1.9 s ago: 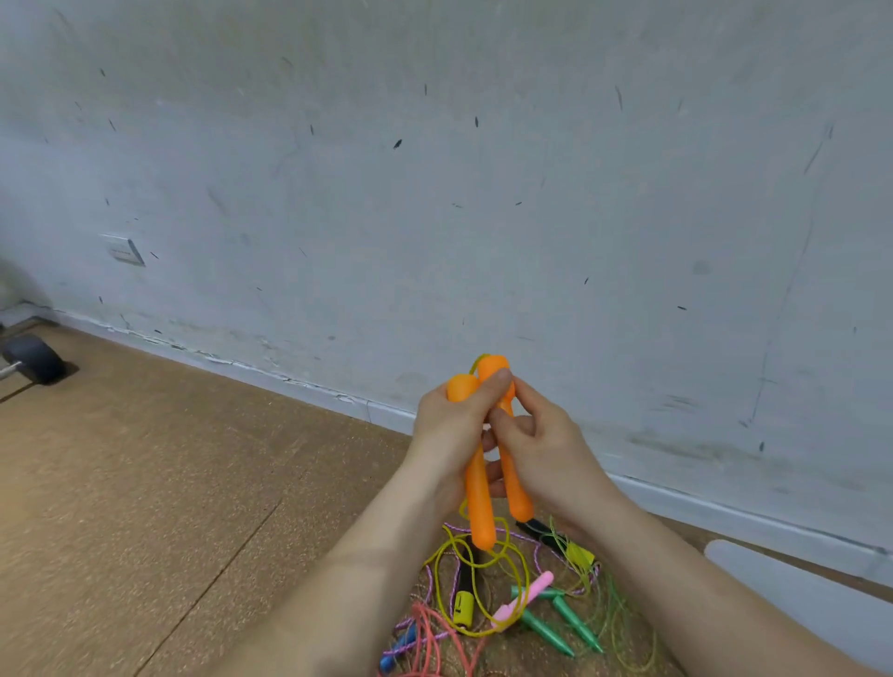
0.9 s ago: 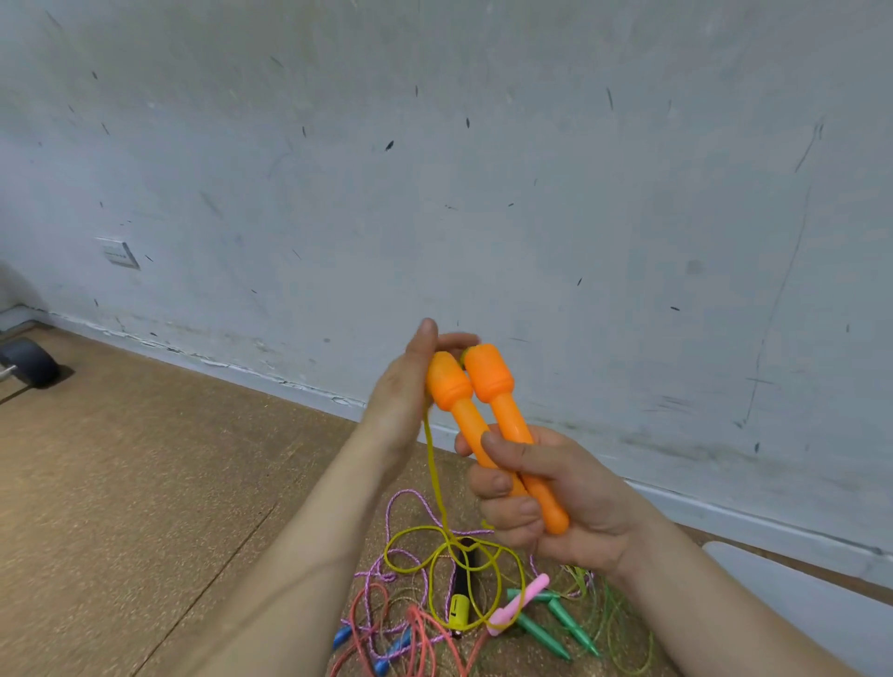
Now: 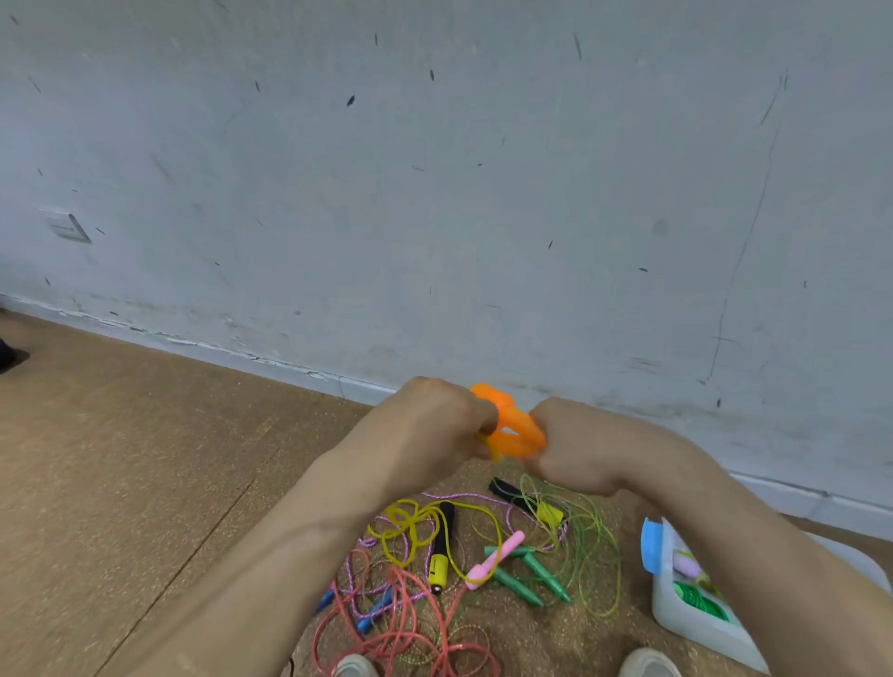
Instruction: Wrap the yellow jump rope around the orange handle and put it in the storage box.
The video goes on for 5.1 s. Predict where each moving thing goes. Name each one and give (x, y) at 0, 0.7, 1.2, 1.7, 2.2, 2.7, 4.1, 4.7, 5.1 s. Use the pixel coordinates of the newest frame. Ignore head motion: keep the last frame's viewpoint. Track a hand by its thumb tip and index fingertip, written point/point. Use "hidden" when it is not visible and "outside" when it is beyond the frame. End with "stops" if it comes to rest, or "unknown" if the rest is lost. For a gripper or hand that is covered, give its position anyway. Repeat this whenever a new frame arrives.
yellow jump rope with orange handles: (511, 426) (483, 498) (464, 439) (488, 353) (500, 368) (495, 480) (533, 314) (507, 380) (522, 482)
left hand: (496, 440)/(493, 423) (481, 472)/(486, 451) (457, 403)/(463, 405) (480, 377)/(491, 397) (466, 436)/(467, 425) (508, 454)/(498, 449) (513, 387)/(522, 372) (500, 433)/(499, 402) (521, 440)/(507, 447)
right hand: (529, 460)/(540, 463) (475, 453)/(526, 491) (488, 376)/(498, 461) (534, 320)/(514, 378) (515, 335)/(539, 373) (483, 384)/(531, 419) (606, 275)/(582, 325) (527, 328)/(547, 357) (510, 387)/(561, 417)

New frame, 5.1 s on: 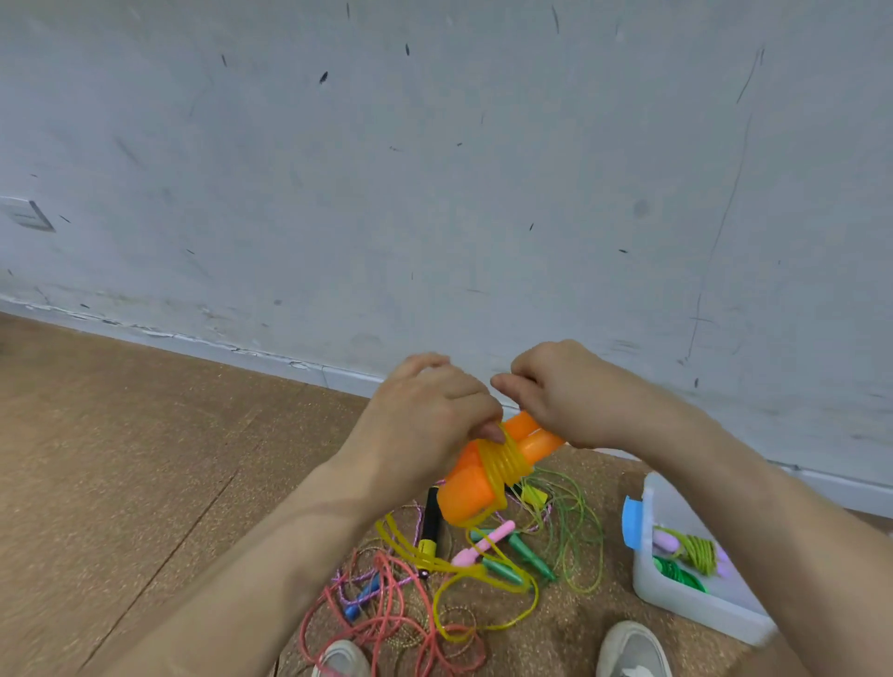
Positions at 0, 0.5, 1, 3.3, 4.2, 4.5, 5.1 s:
yellow jump rope with orange handles: (502, 461) (512, 446) (473, 387) (468, 346) (478, 428) (480, 446) (468, 351)
left hand: (500, 419)/(487, 427) (502, 398)/(515, 405) (464, 321)/(455, 364) (516, 364)/(489, 356) (497, 373)/(489, 378) (491, 384)/(498, 391) (501, 372)/(507, 393)
right hand: (490, 367)/(540, 396) (498, 354)/(546, 393) (508, 288)/(516, 353) (526, 267)/(517, 316) (482, 329)/(517, 361) (483, 332)/(522, 370) (546, 274)/(544, 325)

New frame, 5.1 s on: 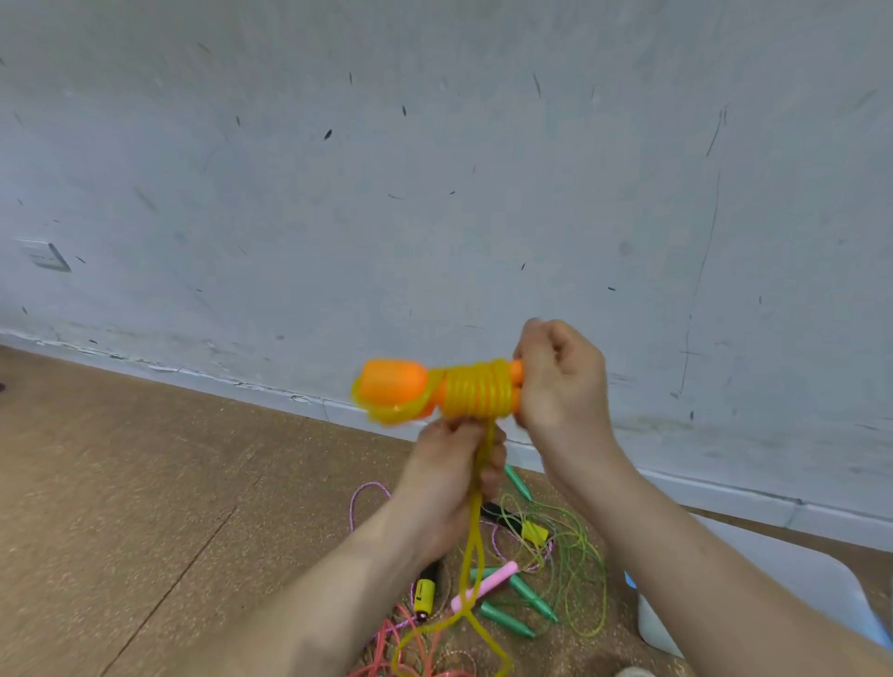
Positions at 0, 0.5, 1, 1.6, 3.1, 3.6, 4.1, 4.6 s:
yellow jump rope with orange handles: (458, 391) (472, 390) (484, 394) (441, 468) (482, 459) (478, 427) (509, 374) (481, 425)
left hand: (490, 410)/(496, 431) (504, 430)/(493, 420) (497, 441)/(479, 426) (453, 404)/(457, 404) (483, 428)/(449, 423) (466, 404)/(457, 427) (472, 470)/(463, 453) (466, 410)/(455, 408)
right hand: (528, 318)/(527, 367) (497, 358)/(511, 366) (497, 391)/(490, 376) (478, 404)/(451, 384) (504, 399)/(486, 400) (526, 382)/(506, 375) (571, 356)/(557, 351) (515, 381)/(499, 383)

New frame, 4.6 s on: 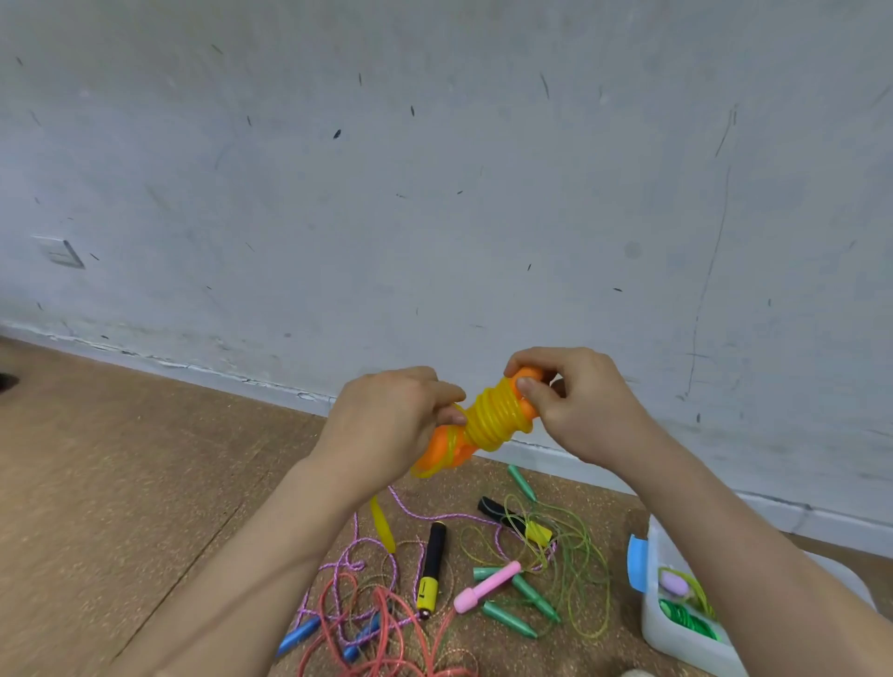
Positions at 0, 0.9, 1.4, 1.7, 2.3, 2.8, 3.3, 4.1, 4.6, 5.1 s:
yellow jump rope with orange handles: (484, 423) (476, 469) (460, 494) (473, 414) (477, 374) (491, 397) (495, 412) (486, 421) (490, 430) (508, 445)
left hand: (470, 408)/(459, 406) (495, 485)/(477, 427) (458, 478)/(466, 453) (452, 417)/(467, 406) (474, 385)/(472, 420) (463, 441)/(467, 436) (454, 402)/(437, 396) (472, 387)/(471, 394) (461, 472)/(456, 448) (473, 426)/(471, 405)
right hand: (519, 380)/(503, 382) (466, 512)/(479, 419) (457, 541)/(466, 450) (464, 462)/(478, 402) (467, 387)/(458, 344) (475, 414)/(499, 327) (488, 430)/(474, 364) (464, 421)/(473, 387) (472, 422)/(472, 392) (479, 416)/(475, 418)

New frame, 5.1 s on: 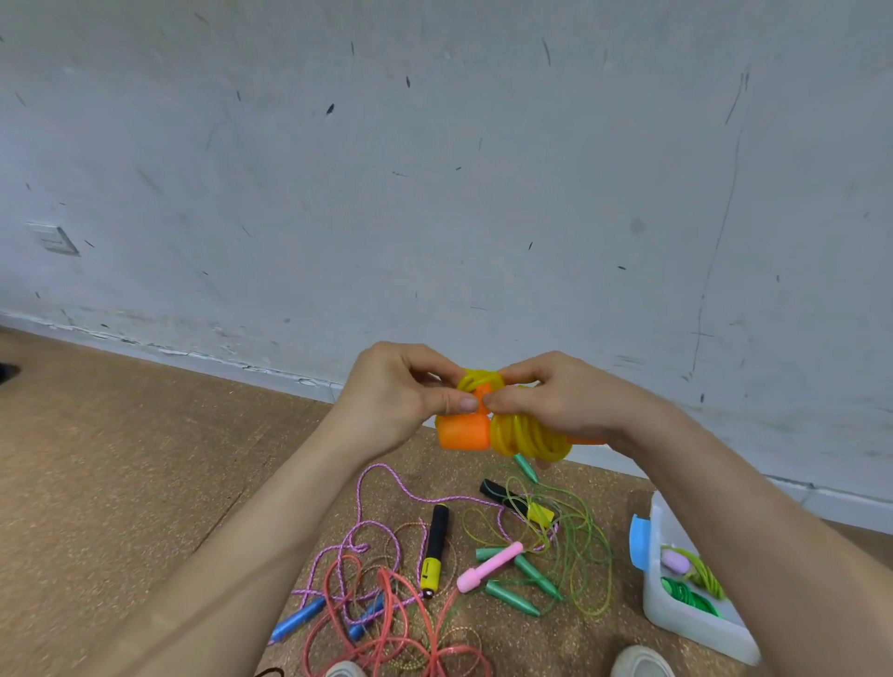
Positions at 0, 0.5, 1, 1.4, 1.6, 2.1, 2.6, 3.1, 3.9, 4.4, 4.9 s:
yellow jump rope with orange handles: (509, 424) (521, 424) (513, 423) (513, 390) (513, 395) (488, 387) (485, 490) (495, 448) (503, 417) (630, 421) (843, 528)
left hand: (473, 406)/(471, 384) (481, 393)/(486, 383) (455, 407)/(466, 387) (443, 355)/(461, 351) (448, 358)/(464, 354) (423, 301)/(420, 368) (487, 453)/(458, 465) (449, 407)/(428, 403) (520, 444)/(525, 391) (624, 449)/(621, 369) (819, 557)/(834, 489)
right hand: (480, 396)/(475, 398) (496, 391)/(492, 397) (480, 400)/(482, 390) (497, 363)/(480, 359) (498, 368)/(476, 370) (470, 358)/(450, 344) (465, 514)/(419, 448) (507, 488)/(470, 412) (492, 465)/(481, 402) (630, 452)/(604, 388) (857, 579)/(843, 507)

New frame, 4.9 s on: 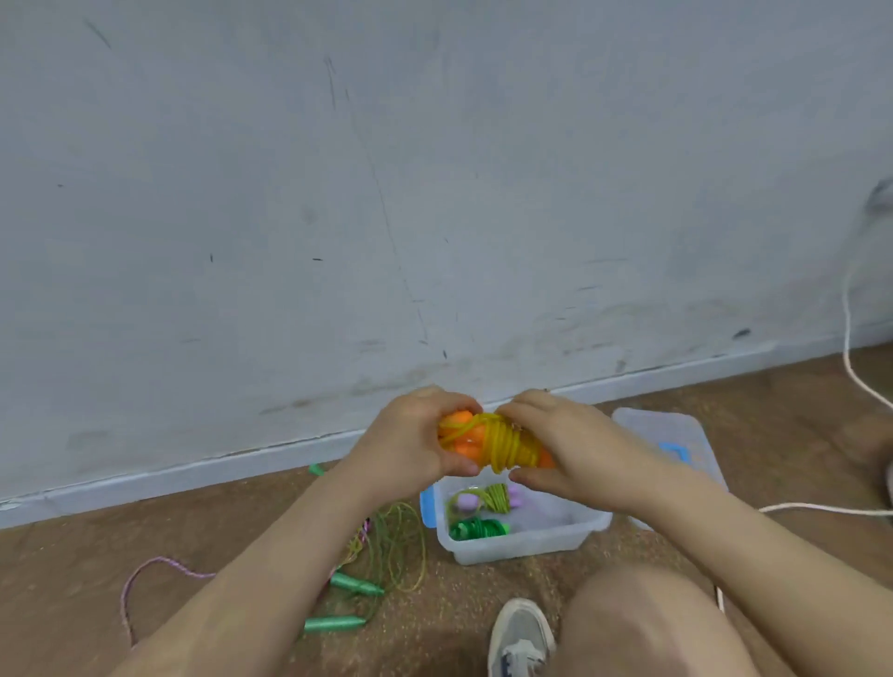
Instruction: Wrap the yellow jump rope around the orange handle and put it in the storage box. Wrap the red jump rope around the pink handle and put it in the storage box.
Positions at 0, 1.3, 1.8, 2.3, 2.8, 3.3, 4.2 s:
yellow jump rope with orange handles: (493, 441) (470, 486) (469, 480) (471, 493) stops
red jump rope with pink handles: outside outside outside outside outside outside (78, 477)
left hand: (483, 473)/(485, 410) (477, 528)/(480, 528) (469, 506)/(476, 497) (398, 478)/(414, 477) outside/(227, 676) outside outside
right hand: (509, 477)/(496, 422) (497, 506)/(486, 483) (490, 483)/(488, 480) (410, 449)/(405, 456) (266, 625)/(265, 597) outside (125, 350)/(133, 381)

